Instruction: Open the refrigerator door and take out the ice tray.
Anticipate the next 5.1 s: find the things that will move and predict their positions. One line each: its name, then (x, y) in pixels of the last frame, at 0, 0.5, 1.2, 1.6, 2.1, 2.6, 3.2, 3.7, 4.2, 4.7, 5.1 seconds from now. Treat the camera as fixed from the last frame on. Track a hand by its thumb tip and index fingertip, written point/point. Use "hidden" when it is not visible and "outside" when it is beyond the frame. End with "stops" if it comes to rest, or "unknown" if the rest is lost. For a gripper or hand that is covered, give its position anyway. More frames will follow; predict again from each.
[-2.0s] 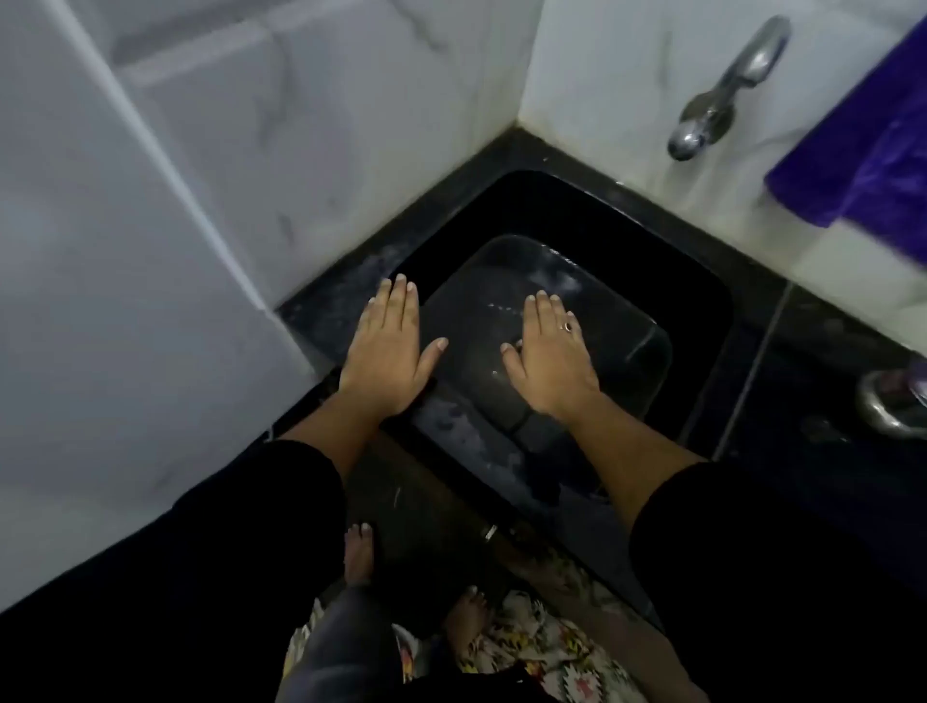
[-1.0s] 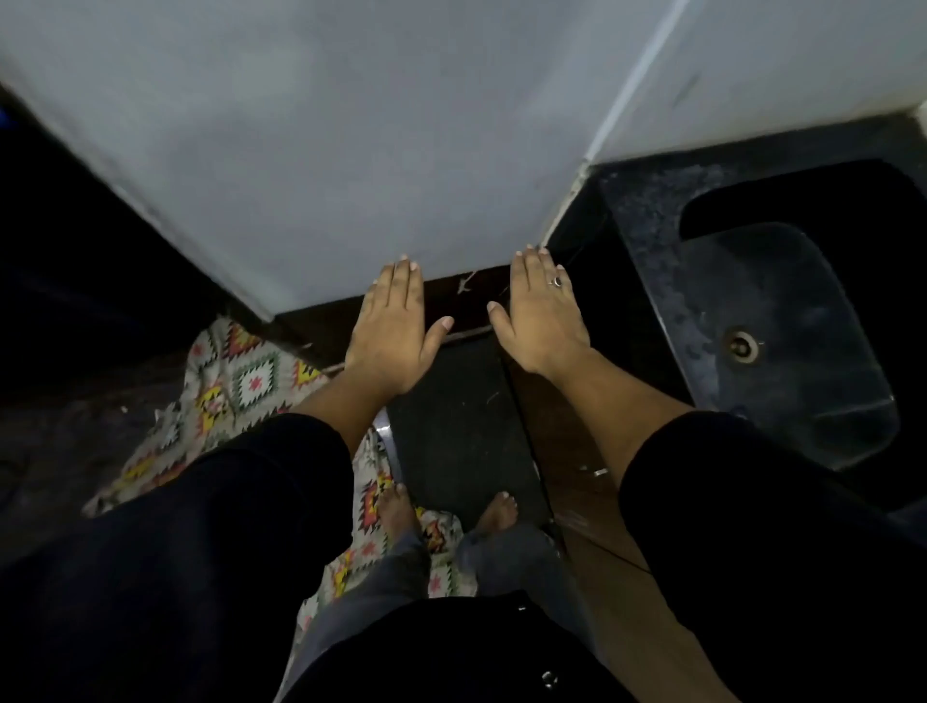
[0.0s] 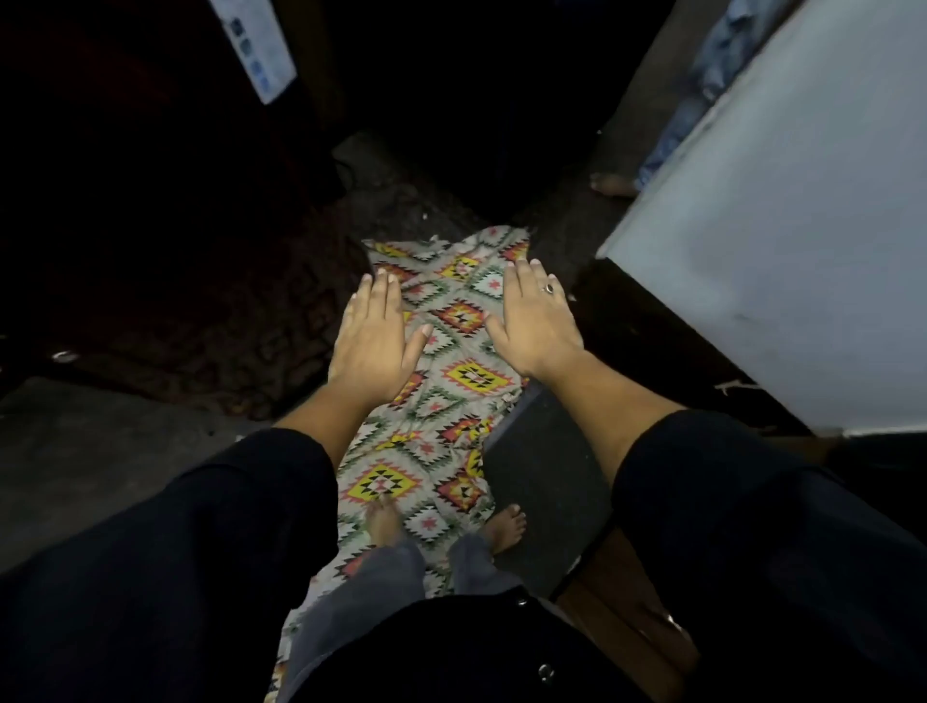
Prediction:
maroon refrigerator door: (138, 188) (138, 188) (138, 188) (138, 188) (92, 155) (114, 170) (239, 262) (368, 328) (399, 278) (419, 242) (408, 207)
left hand: (426, 322)/(386, 281) (194, 373)/(136, 346) outside outside outside outside outside (363, 435)/(265, 205) (610, 335)/(586, 125) (644, 288)/(655, 86) (495, 255)/(488, 60)
right hand: (490, 311)/(514, 266) (265, 313)/(280, 256) outside outside outside outside (159, 368)/(217, 375) (454, 483)/(485, 297) (785, 290)/(854, 97) (785, 255)/outside (658, 231)/outside

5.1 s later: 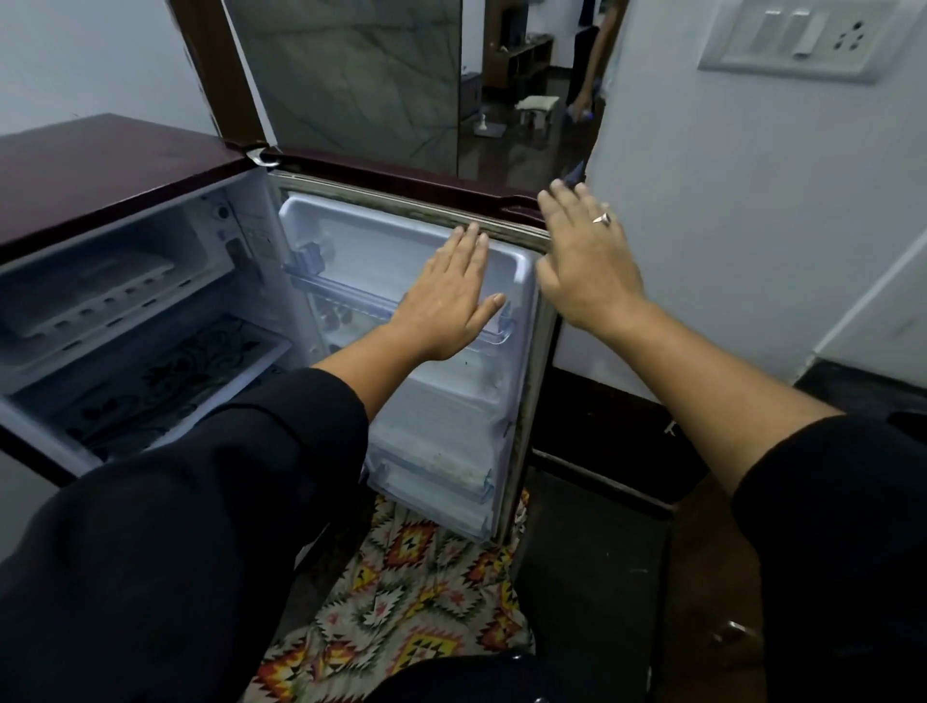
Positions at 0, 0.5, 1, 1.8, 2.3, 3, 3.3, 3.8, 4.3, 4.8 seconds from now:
white plastic ice tray: (84, 284) (84, 284) (84, 284) (84, 284) (92, 288) (124, 301) (152, 332) (196, 390) (314, 432) (498, 442)
left hand: (491, 293)/(468, 239) (316, 348)/(288, 306) (179, 348)/(133, 324) (91, 320)/(23, 312) (43, 305)/(11, 312) (24, 342)/(42, 333) (51, 372)/(71, 359) (80, 421)/(101, 417) (213, 431)/(229, 430) (423, 414)/(429, 417)
right hand: (541, 263)/(541, 203) (363, 333)/(365, 288) (237, 332)/(224, 296) (160, 293)/(165, 257) (153, 267)/(170, 270) (206, 277)/(197, 278) (232, 300)/(222, 299) (277, 349)/(268, 363) (395, 384)/(380, 414) (598, 418)/(570, 436)

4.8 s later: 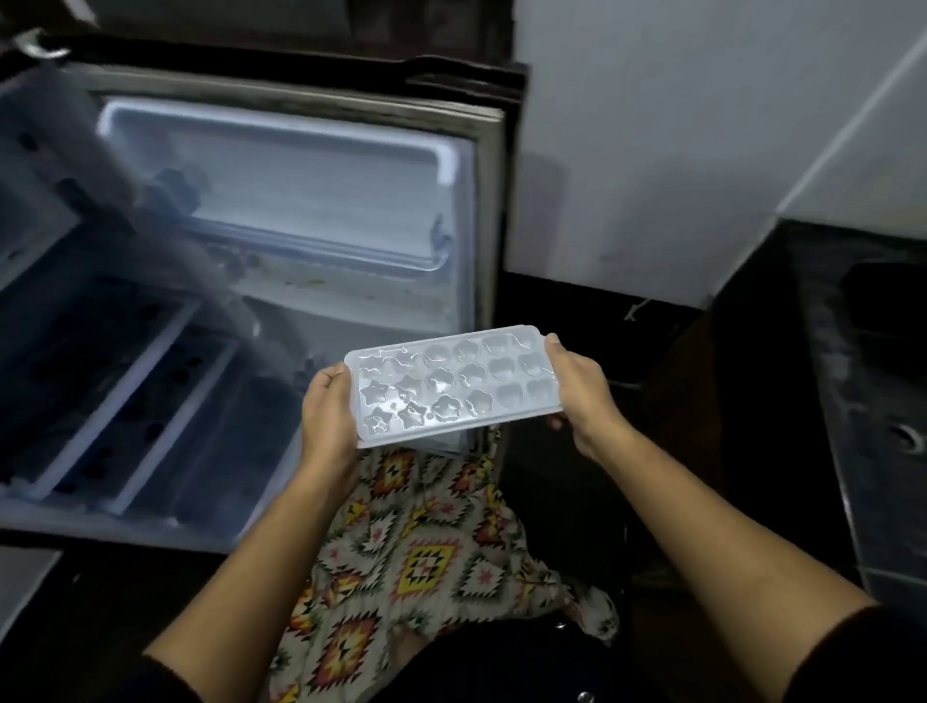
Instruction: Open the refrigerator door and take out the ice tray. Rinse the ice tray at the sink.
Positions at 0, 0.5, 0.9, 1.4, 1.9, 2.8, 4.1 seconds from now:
white plastic ice tray: (453, 386) (727, 360) outside outside outside outside outside
left hand: (361, 370)/(370, 371) (619, 320)/(627, 325) (815, 297)/(812, 307) outside outside outside outside
right hand: (561, 338)/(533, 362) (850, 348)/(799, 367) outside outside outside outside outside

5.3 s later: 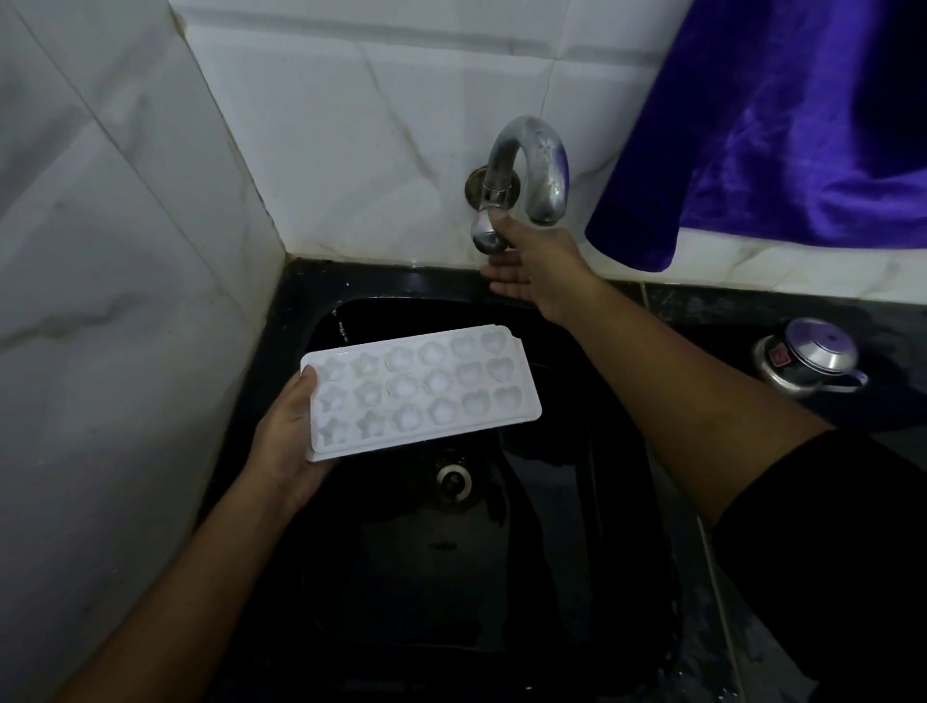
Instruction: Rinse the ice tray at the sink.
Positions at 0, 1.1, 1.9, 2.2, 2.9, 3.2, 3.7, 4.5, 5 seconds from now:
white plastic ice tray: (422, 391) (440, 389) (540, 369) (566, 362) (481, 349) (439, 351) (438, 335) (568, 337) (501, 331)
left hand: (312, 369)/(344, 366) (331, 364)/(377, 362) (440, 333)/(470, 339) (465, 323)/(500, 329) (383, 320)/(420, 326) (338, 323)/(377, 329) (336, 308)/(378, 314) (477, 297)/(513, 308) (404, 294)/(457, 306)
right hand: (491, 216)/(496, 240) (550, 359)/(534, 356) (648, 365)/(634, 360) (671, 362)/(656, 355) (584, 336)/(568, 332) (542, 332)/(528, 329) (545, 314)/(530, 312) (673, 339)/(657, 335) (603, 323)/(590, 321)

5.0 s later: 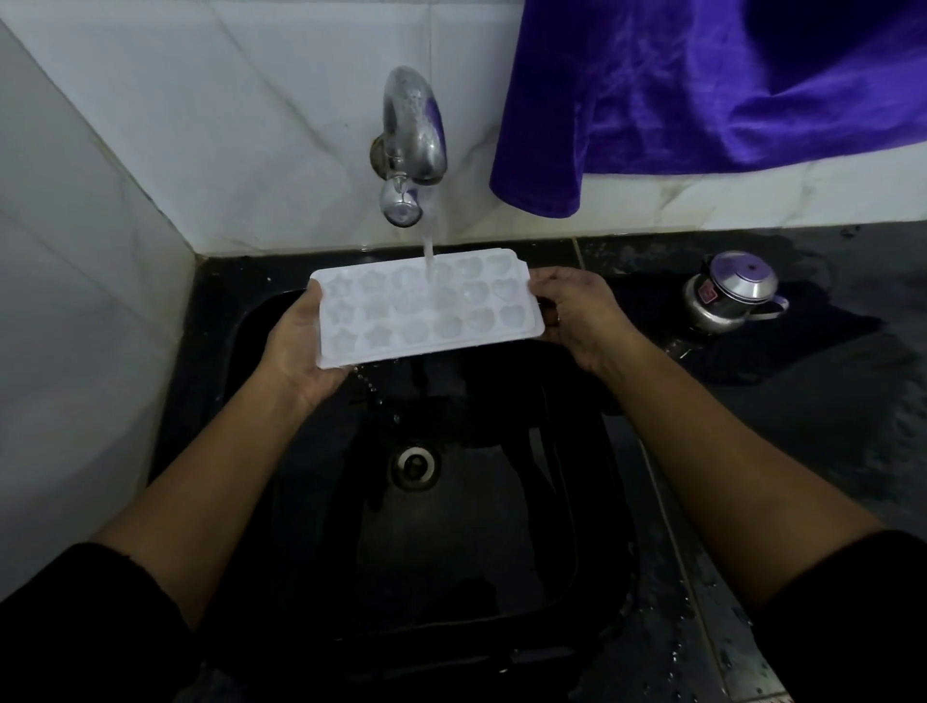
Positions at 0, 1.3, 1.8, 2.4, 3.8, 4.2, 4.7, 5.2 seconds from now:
white plastic ice tray: (427, 306) (367, 371) (381, 422) (389, 446) (413, 457) (424, 467) (421, 480) (428, 469)
left hand: (318, 281)/(374, 286) (248, 357)/(301, 353) (254, 401)/(316, 397) (252, 429)/(310, 415) (273, 459)/(335, 436) (287, 483)/(335, 453) (292, 500)/(338, 473) (291, 485)/(349, 457)
right hand: (530, 284)/(518, 283) (465, 280)/(460, 287) (490, 376)/(487, 373) (465, 401)/(465, 383) (485, 399)/(477, 386) (481, 407)/(486, 400) (485, 417)/(482, 411) (483, 409)/(483, 393)

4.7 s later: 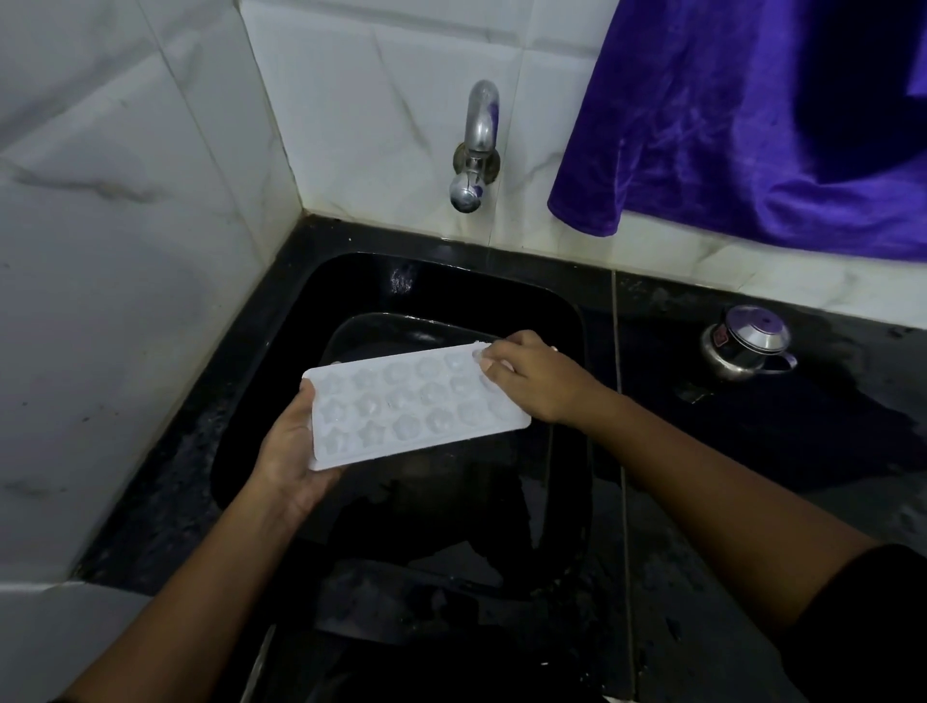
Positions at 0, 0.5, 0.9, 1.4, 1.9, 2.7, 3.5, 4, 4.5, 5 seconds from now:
white plastic ice tray: (416, 404) (423, 395) (409, 380) (387, 370) (382, 360) stops
left hand: (313, 380)/(353, 376) (316, 368)/(365, 363) (305, 343)/(351, 341) (294, 330)/(338, 328) (289, 325)/(337, 327) (299, 315)/(341, 319) stops
right hand: (481, 366)/(483, 369) (482, 359)/(488, 356) (471, 349)/(473, 349) (454, 340)/(458, 343) (440, 336)/(445, 329) (446, 333)/(455, 326) (452, 329)/(461, 326) (452, 334)/(461, 332) stops

